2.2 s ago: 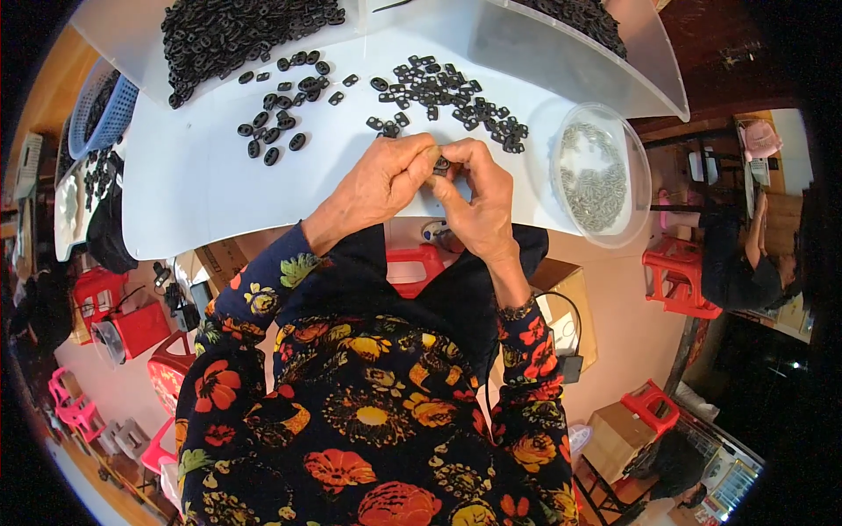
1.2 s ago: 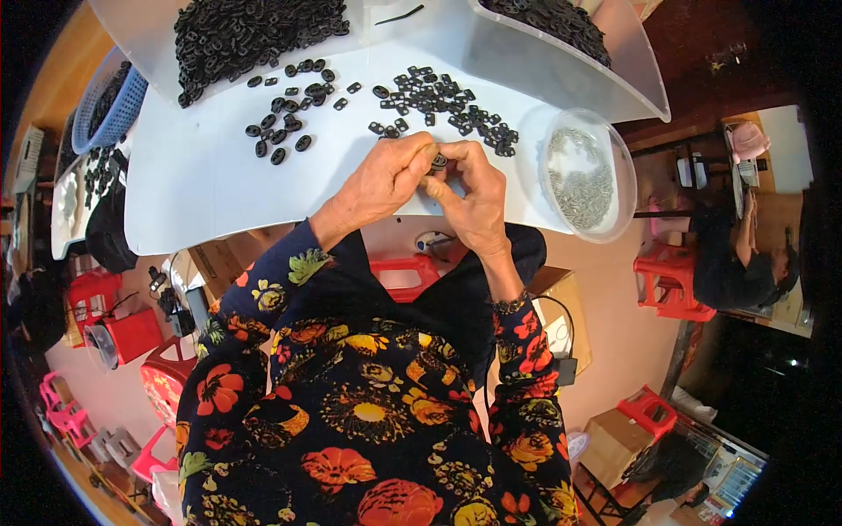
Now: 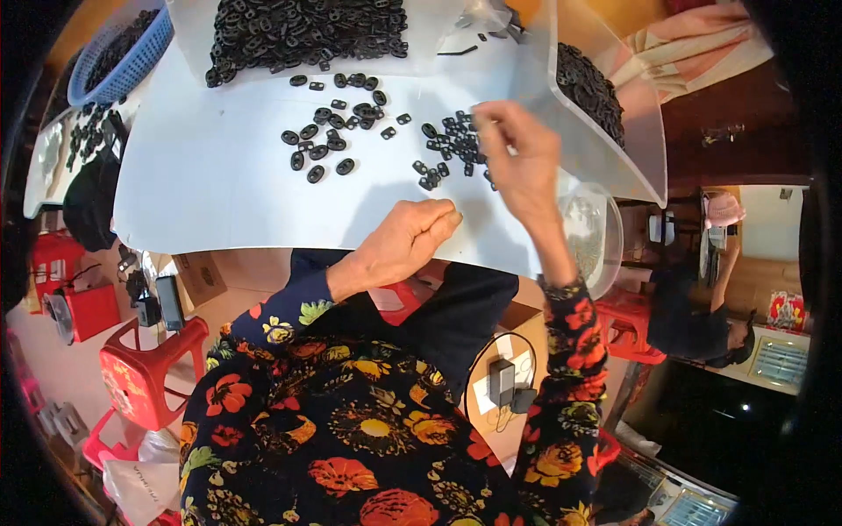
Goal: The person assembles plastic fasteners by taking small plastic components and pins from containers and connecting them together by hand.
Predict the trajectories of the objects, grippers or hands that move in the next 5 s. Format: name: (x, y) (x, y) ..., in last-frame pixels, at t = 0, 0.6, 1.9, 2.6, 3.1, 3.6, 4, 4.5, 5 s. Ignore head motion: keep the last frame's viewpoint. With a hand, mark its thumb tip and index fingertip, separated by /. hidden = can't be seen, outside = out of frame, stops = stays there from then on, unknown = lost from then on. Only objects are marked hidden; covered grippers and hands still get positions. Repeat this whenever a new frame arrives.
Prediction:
small black rectangular plastic insert: hidden (440, 129) (461, 208) (454, 220) stops
left hand: (453, 218)/(434, 230) (455, 224)/(437, 233) (458, 212)/(459, 229) (451, 221)/(449, 234) stops
right hand: (493, 117)/(491, 108) (447, 133)/(446, 120) (519, 208)/(515, 206) (575, 219)/(574, 213) (574, 216)/(575, 211) (569, 218)/(569, 217) (568, 218)/(567, 217) (567, 218)/(569, 218) (573, 219)/(577, 217)

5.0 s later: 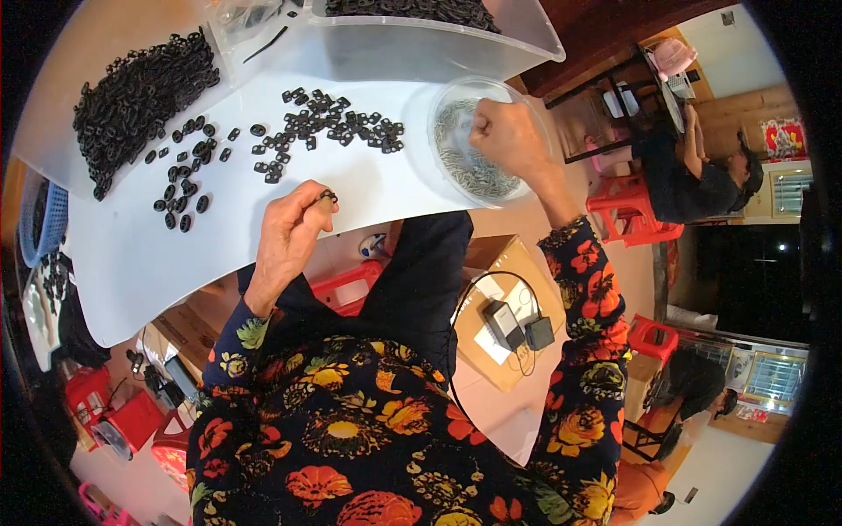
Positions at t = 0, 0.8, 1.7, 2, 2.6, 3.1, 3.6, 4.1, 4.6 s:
small black rectangular plastic insert: (328, 196) (328, 190) (325, 188) (324, 188) (325, 189) (327, 189) (327, 190) (339, 177) (334, 179)
tiny metal spring pin: (472, 122) (335, 186) (330, 183) hidden hidden hidden hidden hidden hidden
left hand: (322, 202)/(330, 210) (322, 200)/(328, 212) (322, 197)/(330, 202) (320, 198)/(330, 205) (319, 198)/(329, 206) (320, 201)/(326, 204) (318, 200)/(326, 208) (249, 135)/(258, 120) (256, 131)/(256, 124)
right hand: (478, 127)/(482, 123) (337, 180)/(338, 162) (336, 177)/(337, 160) (334, 175)/(331, 174) (330, 174)/(331, 179) (331, 175)/(333, 181) (329, 179)/(334, 183) (339, 177)/(341, 176) (336, 181)/(338, 177)

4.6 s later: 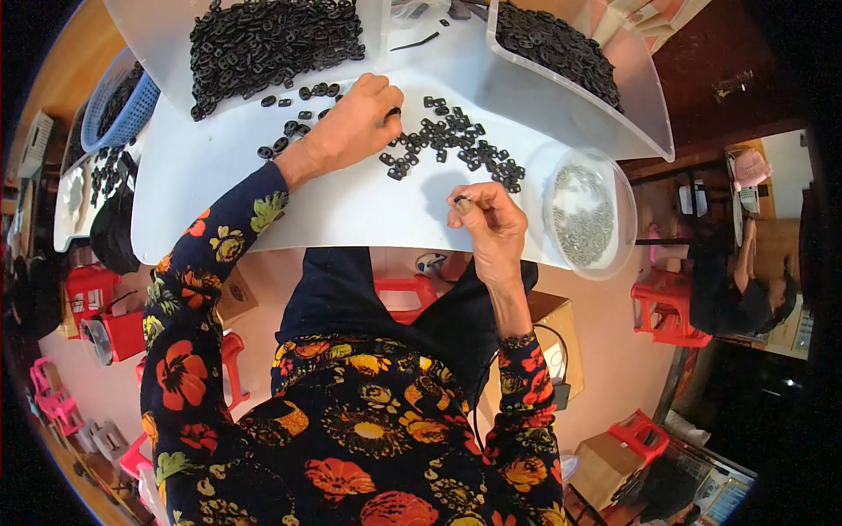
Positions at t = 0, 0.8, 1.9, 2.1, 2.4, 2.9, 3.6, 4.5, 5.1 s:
black oval plastic fastener shell: (393, 113) (463, 177) (467, 179) (460, 174) (461, 180) (460, 178) (463, 187) (455, 196) (461, 185)
small black rectangular plastic insert: (458, 199) (469, 185) (481, 190) (467, 195) (464, 193) (455, 192) (456, 195) (451, 203) hidden
left hand: (391, 120)/(393, 114) (456, 175)/(460, 173) (448, 174)/(456, 181) (441, 168)/(453, 176) (445, 174)/(453, 187) (446, 171)/(446, 189) (452, 180)/(442, 198) (449, 188)/(436, 204) (453, 182)/(449, 197)
right hand: (460, 201)/(461, 198) (484, 195)/(477, 188) (482, 195)/(477, 186) (470, 197)/(473, 187) (467, 196)/(473, 188) (458, 198)/(469, 186) (459, 200)/(470, 178) (441, 212)/(453, 190) (457, 199)/(472, 172)

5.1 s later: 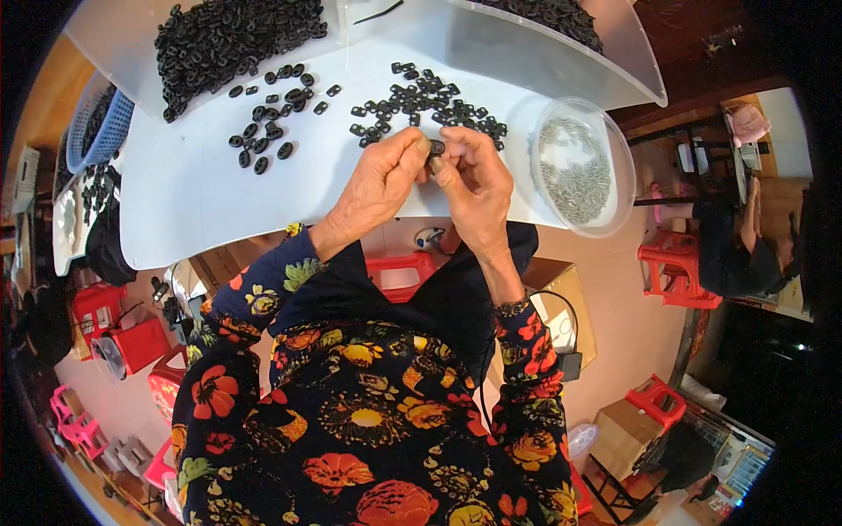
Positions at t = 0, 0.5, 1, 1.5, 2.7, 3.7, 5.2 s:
right hand: (435, 164)/(447, 133) (441, 157)/(451, 135) (430, 165)/(435, 136) (428, 169)/(435, 133) (430, 169)/(439, 140) (439, 168)/(447, 136) (453, 161)/(458, 132)

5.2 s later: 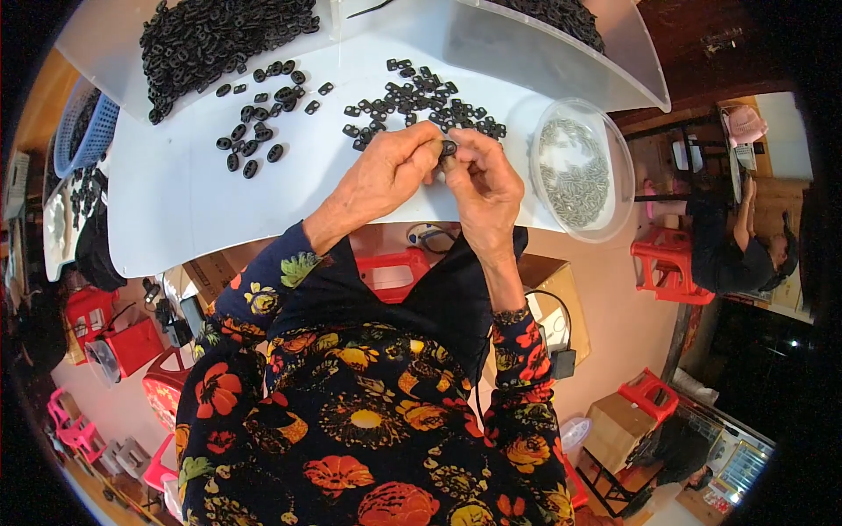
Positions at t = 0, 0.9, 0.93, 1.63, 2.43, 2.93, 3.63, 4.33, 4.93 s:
left hand: (434, 146)/(431, 159) (436, 147)/(422, 159) (436, 148)/(422, 159) (436, 151)/(422, 161) (435, 152)/(416, 165) (434, 150)/(419, 165) (437, 152)/(425, 167) stops
right hand: (449, 163)/(455, 134) (429, 172)/(444, 150) (429, 172)/(443, 151) (427, 172)/(445, 155) (428, 172)/(446, 155) (427, 172)/(443, 153) (433, 173)/(445, 156) (450, 161)/(446, 147) (462, 155)/(452, 143)

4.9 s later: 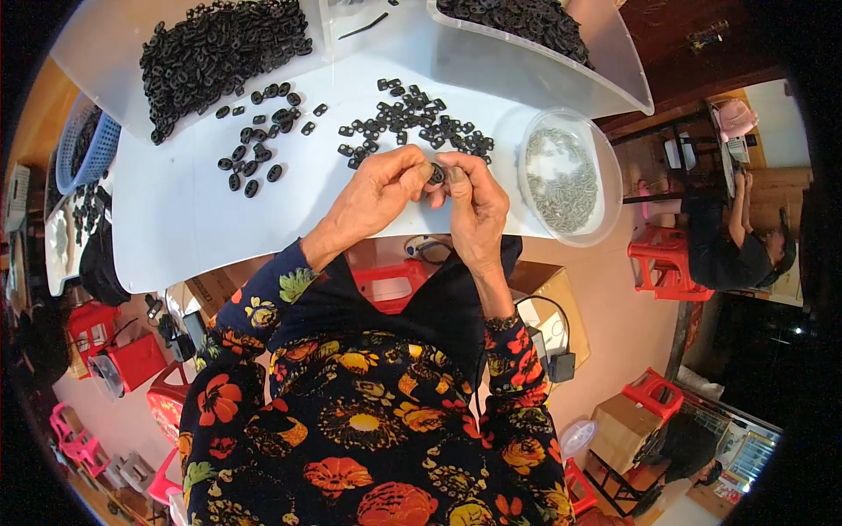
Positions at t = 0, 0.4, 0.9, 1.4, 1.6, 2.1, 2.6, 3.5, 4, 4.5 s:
black oval plastic fastener shell: (435, 174) (428, 191) hidden hidden hidden hidden hidden hidden hidden hidden
handful of black oval plastic shells: hidden hidden hidden hidden hidden hidden (180, 118) (187, 112) (239, 118) (296, 111)
left hand: (425, 171)/(415, 185) (424, 180)/(416, 192) (394, 200)/(391, 214) (388, 208)/(382, 216) (392, 214)/(387, 217) (397, 217)/(396, 218) (407, 220)/(403, 221) (422, 235)/(425, 229) (414, 231)/(420, 222) (405, 222)/(403, 220)
right hand: (448, 171)/(439, 160) (434, 183)/(433, 171) (475, 130)/(474, 112) (378, 92)/(368, 81) (310, 111)/(293, 91) (287, 100)/(280, 89) (234, 69)/(227, 40) (182, 139)/(164, 126) (226, 121)/(214, 117) (280, 123)/(271, 111)

